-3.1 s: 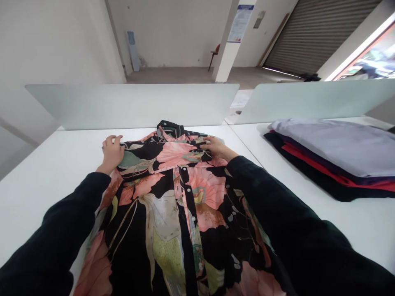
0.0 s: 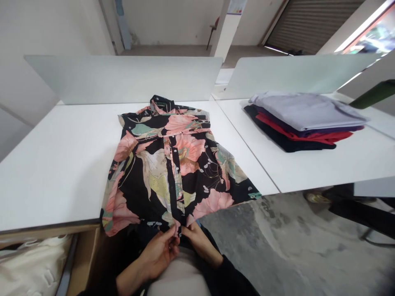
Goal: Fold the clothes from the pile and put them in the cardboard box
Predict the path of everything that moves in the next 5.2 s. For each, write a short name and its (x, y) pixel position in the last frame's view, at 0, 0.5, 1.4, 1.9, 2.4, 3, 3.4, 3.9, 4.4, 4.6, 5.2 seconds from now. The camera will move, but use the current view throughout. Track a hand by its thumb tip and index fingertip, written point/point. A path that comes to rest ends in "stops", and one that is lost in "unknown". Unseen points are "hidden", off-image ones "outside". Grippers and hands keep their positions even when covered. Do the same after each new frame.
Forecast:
black floral shirt: (172, 164) (172, 165) (169, 152) (172, 154) (171, 153) (171, 156) (171, 156) (171, 158) stops
left hand: (177, 227)/(175, 227) (160, 216)/(157, 215) (154, 122)/(156, 120) (160, 110)/(161, 109) (155, 106)/(154, 105) (155, 98)/(155, 99) (157, 101)/(155, 99) (152, 99)/(152, 101) (150, 101)/(150, 100) (150, 101)/(149, 99) (149, 107)/(150, 105)
right hand: (176, 227)/(175, 218) (196, 212)/(196, 210) (200, 155)/(195, 156) (170, 108)/(164, 105) (176, 102)/(176, 108) (171, 100)/(170, 101) (172, 100)/(173, 100) (171, 102)/(172, 100) (171, 102)/(171, 102) (173, 102)/(173, 101) (181, 113)/(177, 114)

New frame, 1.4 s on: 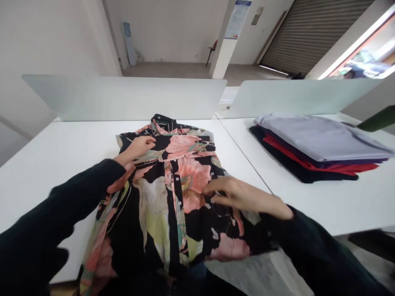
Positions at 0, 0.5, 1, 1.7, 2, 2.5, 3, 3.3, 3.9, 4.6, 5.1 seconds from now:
black floral shirt: (172, 189) (173, 179) (172, 178) (172, 180) (172, 180) (172, 181) (172, 183) (172, 183) (172, 185) (172, 196) (173, 196)
left hand: (155, 145)/(157, 143) (162, 130)/(163, 128) (157, 125)/(155, 124) (157, 117)/(156, 117) (159, 120)/(156, 117) (154, 117)/(154, 119) (152, 119)/(151, 119) (151, 119)/(151, 118) (150, 128)/(151, 126) (147, 289)/(144, 276) (148, 270)/(144, 263)
right hand: (209, 196)/(202, 195) (172, 128)/(166, 124) (179, 122)/(179, 127) (173, 119)/(173, 120) (175, 119)/(175, 120) (174, 121)/(175, 120) (173, 120)/(174, 121) (175, 121)/(175, 120) (184, 135)/(180, 135) (208, 272)/(208, 255) (202, 270)/(204, 260)

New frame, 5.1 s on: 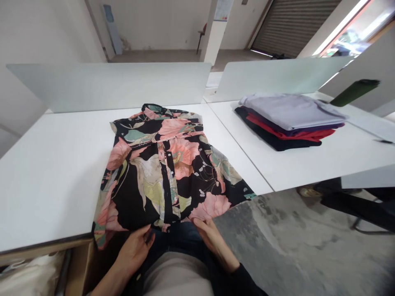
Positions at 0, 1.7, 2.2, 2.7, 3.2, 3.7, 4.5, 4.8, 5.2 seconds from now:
black floral shirt: (167, 171) (162, 138) (161, 138) (159, 139) (159, 140) (160, 137) (183, 158) (181, 168) (181, 172)
right hand: (192, 220)/(194, 216) (182, 93)/(180, 103) (209, 125)/(208, 128) (208, 134)/(206, 130) (202, 119)/(203, 115) (198, 131)/(201, 122) (235, 158)/(238, 149) (238, 172)/(239, 158) (236, 163)/(237, 153)

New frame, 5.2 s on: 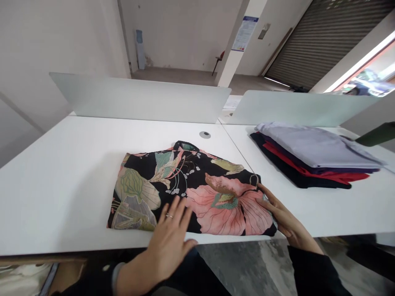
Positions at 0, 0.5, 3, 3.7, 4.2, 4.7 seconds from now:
black floral shirt: (190, 193) (180, 193) hidden hidden outside outside
left hand: (191, 236)/(191, 208) (204, 269)/(198, 222) unknown
right hand: (255, 196)/(254, 182) (234, 174)/(233, 152) unknown

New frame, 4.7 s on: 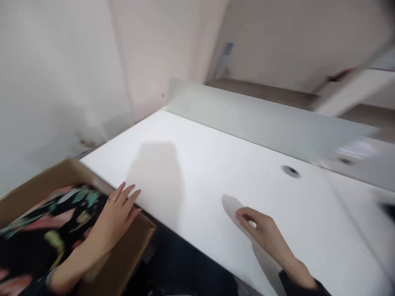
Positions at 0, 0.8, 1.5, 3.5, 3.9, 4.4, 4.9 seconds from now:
lavender striped shirt: hidden outside (351, 293) (342, 251) outside hidden hidden
left hand: (139, 209)/(141, 193) (295, 248)/(299, 246) (318, 227)/(315, 218) unknown
right hand: (239, 215)/(239, 222) outside (359, 237)/(347, 231) unknown

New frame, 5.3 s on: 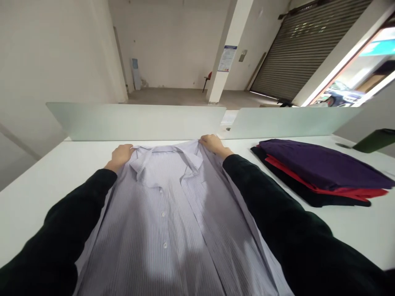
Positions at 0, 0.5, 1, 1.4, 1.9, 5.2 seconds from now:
lavender striped shirt: (173, 222) (171, 206) (170, 202) (169, 204) (168, 203) (161, 220)
left hand: (135, 148)/(133, 151) (141, 142)/(138, 144) (141, 143)/(136, 144) (129, 152)/(124, 152) (122, 147)/(119, 148) unknown
right hand: (200, 141)/(201, 144) (193, 137)/(195, 138) (190, 140)/(192, 141) (202, 148)/(204, 147) (201, 145)/(203, 148) (169, 140)/(168, 141)

